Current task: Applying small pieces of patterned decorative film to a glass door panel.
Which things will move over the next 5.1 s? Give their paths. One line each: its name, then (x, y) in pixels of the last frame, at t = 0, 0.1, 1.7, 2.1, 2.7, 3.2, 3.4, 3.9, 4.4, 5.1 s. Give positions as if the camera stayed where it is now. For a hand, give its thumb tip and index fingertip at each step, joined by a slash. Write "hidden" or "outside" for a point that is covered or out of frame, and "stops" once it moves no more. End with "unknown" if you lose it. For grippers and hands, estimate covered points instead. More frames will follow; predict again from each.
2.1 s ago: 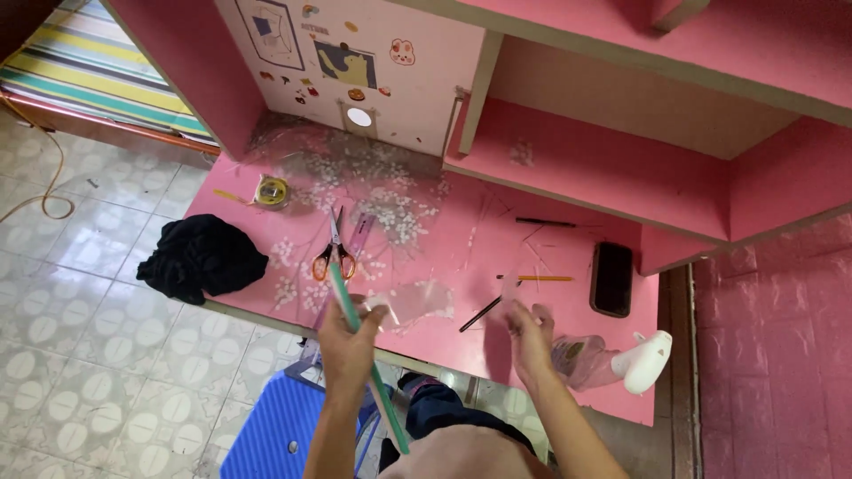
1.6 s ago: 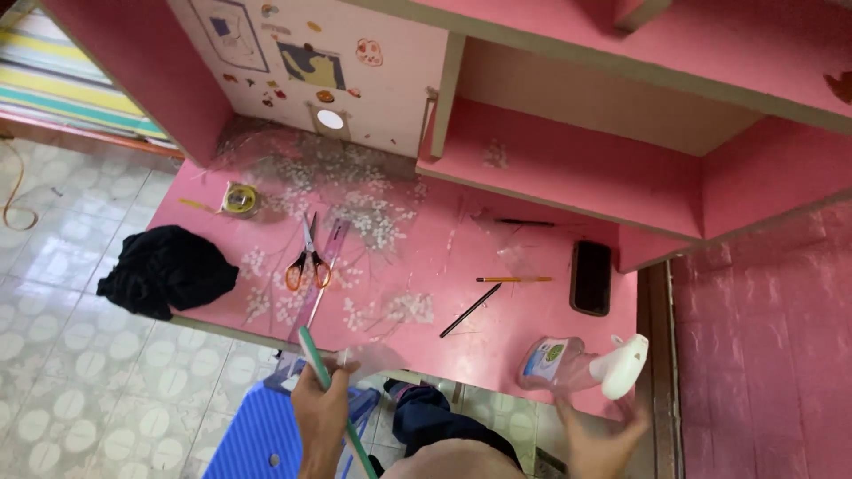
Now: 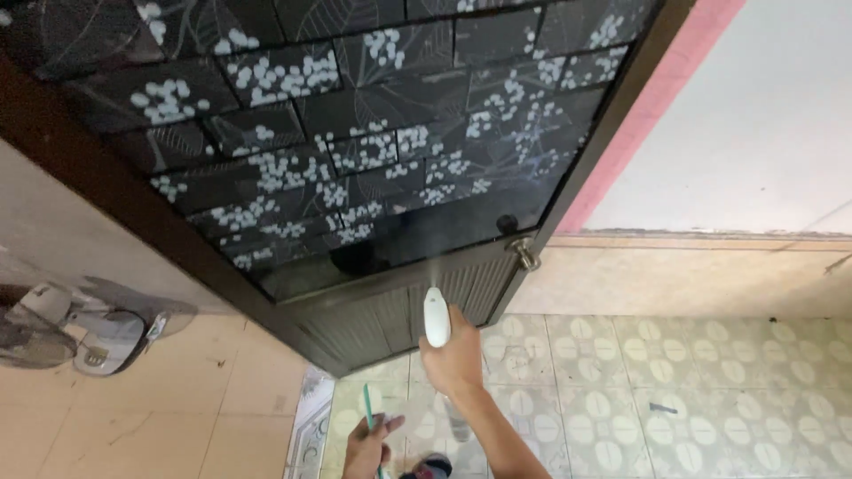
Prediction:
teal and white squeegee: (371, 426) (369, 419) hidden hidden (566, 477) (450, 330) (413, 299) (400, 264) (407, 237) (405, 235)
spray bottle with white trigger: (442, 343) (445, 335) outside outside hidden hidden hidden hidden hidden hidden
small patterned film piece: (391, 436) (390, 432) hidden hidden outside (497, 302) (441, 256) (411, 207) (420, 202) (421, 203)
right hand: (431, 343)/(441, 338) (433, 330)/(442, 325) outside outside outside (530, 328)/(527, 314) (480, 277)/(472, 263) (454, 212)/(444, 214) (461, 213)/(474, 210) (445, 243)/(440, 210)

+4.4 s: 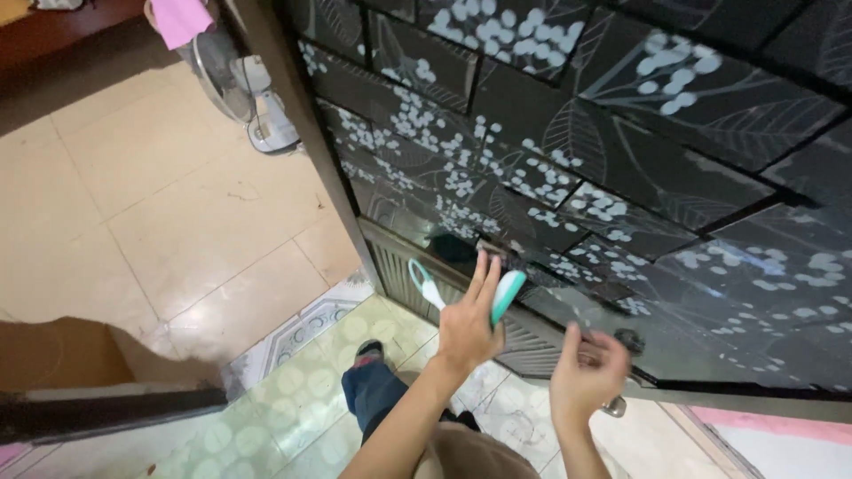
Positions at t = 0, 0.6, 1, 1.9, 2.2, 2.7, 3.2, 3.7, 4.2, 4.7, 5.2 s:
teal and white squeegee: (495, 298) (494, 295) (495, 293) (493, 294) (492, 294) (484, 293) (498, 318) (461, 298) (435, 293) (437, 284) (442, 289)
left hand: (494, 320)/(499, 260) (493, 314)/(502, 257) (495, 312)/(505, 253) (491, 311)/(502, 253) (490, 311)/(502, 254) (488, 310)/(485, 257) (559, 316)/(545, 320) (512, 277)/(503, 292) (475, 261)/(468, 274) (491, 265)/(481, 277) (479, 260)/(472, 274)
right hand: (576, 326)/(593, 336) (532, 329)/(560, 297) (537, 327)/(554, 293) (541, 327)/(553, 292) (542, 327)/(552, 292) (541, 330)/(553, 293) (563, 339)/(582, 305) (559, 334)/(583, 305) (558, 335)/(587, 300) (557, 333)/(586, 301) (561, 338)/(578, 302)

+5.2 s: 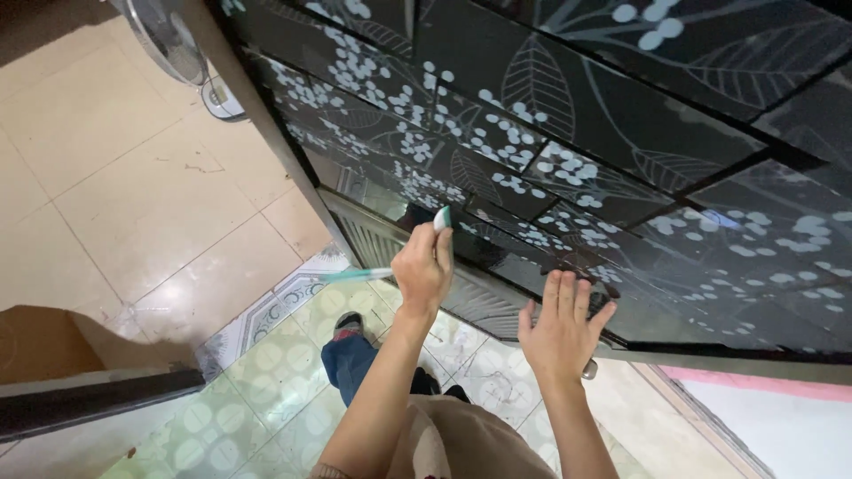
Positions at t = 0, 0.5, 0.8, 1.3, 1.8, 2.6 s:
teal and white squeegee: (410, 261) (459, 288) (486, 294) (509, 286) (377, 353) outside
left hand: (448, 228)/(441, 243) (516, 263)/(503, 271) (547, 278)/(537, 283) (554, 288)/(553, 298) (427, 342)/(430, 334) outside
right hand: (537, 304)/(553, 267) (543, 315)/(560, 278) (544, 315)/(562, 281) (546, 329)/(577, 299) (450, 366)/(454, 327) outside

